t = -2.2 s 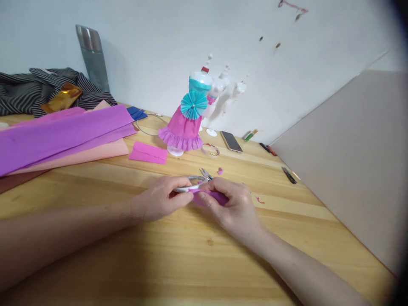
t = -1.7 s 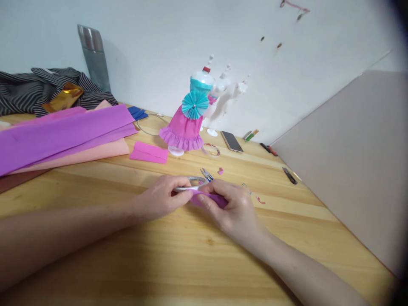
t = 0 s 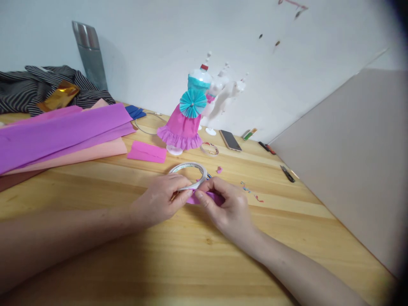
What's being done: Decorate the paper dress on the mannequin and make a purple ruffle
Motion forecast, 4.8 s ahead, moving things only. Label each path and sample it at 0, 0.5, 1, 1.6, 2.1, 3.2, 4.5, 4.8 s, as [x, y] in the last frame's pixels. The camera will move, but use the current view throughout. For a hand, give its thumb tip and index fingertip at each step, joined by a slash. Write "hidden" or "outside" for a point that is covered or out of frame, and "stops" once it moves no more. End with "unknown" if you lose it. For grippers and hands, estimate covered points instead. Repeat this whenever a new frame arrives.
left hand: [189, 189]/[187, 201] [192, 193]/[190, 203] [187, 187]/[178, 199] [190, 188]/[179, 202] [185, 185]/[176, 197] [184, 184]/[176, 195] [189, 188]/[179, 201] [189, 188]/[180, 200]
right hand: [198, 191]/[201, 200] [197, 190]/[203, 200] [198, 192]/[206, 198] [192, 203]/[191, 212] [194, 214]/[202, 213] [198, 195]/[202, 196] [195, 195]/[196, 204] [197, 194]/[196, 200]

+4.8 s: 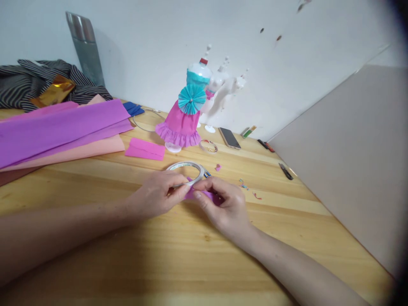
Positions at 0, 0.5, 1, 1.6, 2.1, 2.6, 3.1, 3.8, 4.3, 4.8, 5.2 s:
right hand: [195, 192]/[194, 198] [195, 188]/[201, 197] [194, 187]/[204, 195] [195, 189]/[201, 197] [198, 186]/[203, 194] [193, 191]/[195, 198] [194, 188]/[197, 196] stops

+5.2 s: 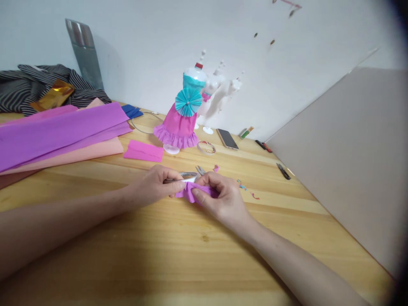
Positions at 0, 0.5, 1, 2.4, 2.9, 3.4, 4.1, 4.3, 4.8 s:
right hand: [194, 190]/[197, 195] [193, 191]/[193, 199] [193, 195]/[188, 200] [194, 190]/[202, 197] [190, 191]/[201, 200] [193, 190]/[195, 200] [192, 192]/[193, 200] [191, 193]/[195, 198] [191, 191]/[199, 199]

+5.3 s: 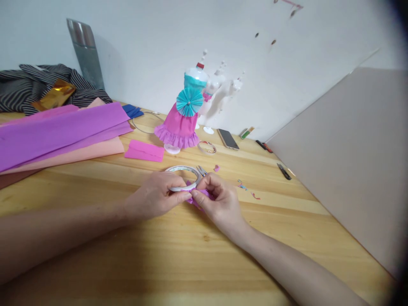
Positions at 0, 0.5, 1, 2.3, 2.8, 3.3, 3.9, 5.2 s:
white tape roll: [182, 178] [183, 179] [181, 180] [180, 173] [181, 175] [182, 175] [183, 175] [186, 166]
left hand: [190, 191]/[178, 201] [185, 189]/[180, 196] [188, 190]/[184, 199] [184, 185]/[179, 197] [186, 186]/[182, 195] [188, 187]/[185, 195] [190, 190]/[190, 193] [181, 176]/[173, 190]
right hand: [191, 191]/[200, 197] [193, 189]/[194, 185] [189, 195]/[190, 188] [192, 194]/[191, 198] [192, 191]/[198, 198] [192, 189]/[199, 195] [191, 189]/[189, 186] [198, 176]/[199, 177]

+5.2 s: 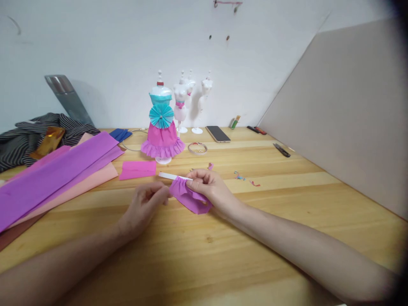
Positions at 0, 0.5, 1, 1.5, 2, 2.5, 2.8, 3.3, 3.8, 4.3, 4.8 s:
white tape roll: [172, 177] [177, 183] [176, 184] [174, 185] [171, 185] [169, 186] [168, 187] [171, 185] [173, 185] [175, 188] [175, 189]
purple crepe paper ruffle strip: [189, 196] [186, 196] [184, 199] [188, 202] [192, 208] [191, 209] [190, 210] [188, 200] [187, 202] stops
left hand: [168, 187]/[165, 202] [177, 191]/[171, 205] [179, 196]/[177, 204] [175, 194]/[175, 203] [176, 197]/[169, 210] [177, 199]/[169, 211] [178, 199]/[169, 212] [173, 193]/[172, 205] [173, 193]/[165, 206] [172, 193]/[159, 206] [174, 194]/[163, 209]
right hand: [183, 183]/[187, 183] [185, 194]/[181, 194] [180, 195]/[178, 195] [183, 191]/[175, 184] [189, 189]/[179, 172] [185, 191]/[178, 171] [183, 191]/[179, 169] [183, 189]/[191, 193] [182, 196]/[190, 200] [184, 198]/[187, 203] [181, 201]/[187, 205]

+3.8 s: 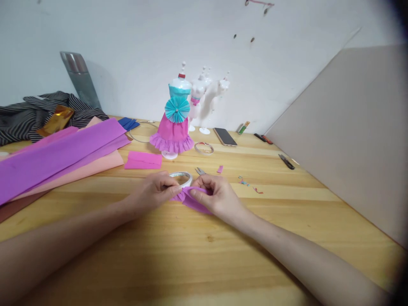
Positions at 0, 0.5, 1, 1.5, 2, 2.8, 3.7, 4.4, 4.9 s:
left hand: [179, 187]/[169, 199] [179, 187]/[165, 199] [181, 189]/[168, 202] [183, 189]/[170, 202] [184, 188]/[171, 203] [185, 192]/[176, 205] [190, 193]/[190, 198] [190, 205]/[183, 205] [177, 177]/[168, 190]
right hand: [189, 192]/[196, 197] [191, 194]/[193, 200] [188, 196]/[193, 201] [189, 196]/[189, 201] [189, 193]/[194, 196] [189, 195]/[183, 192] [193, 180]/[193, 183] [191, 182]/[191, 183] [187, 189]/[188, 187]

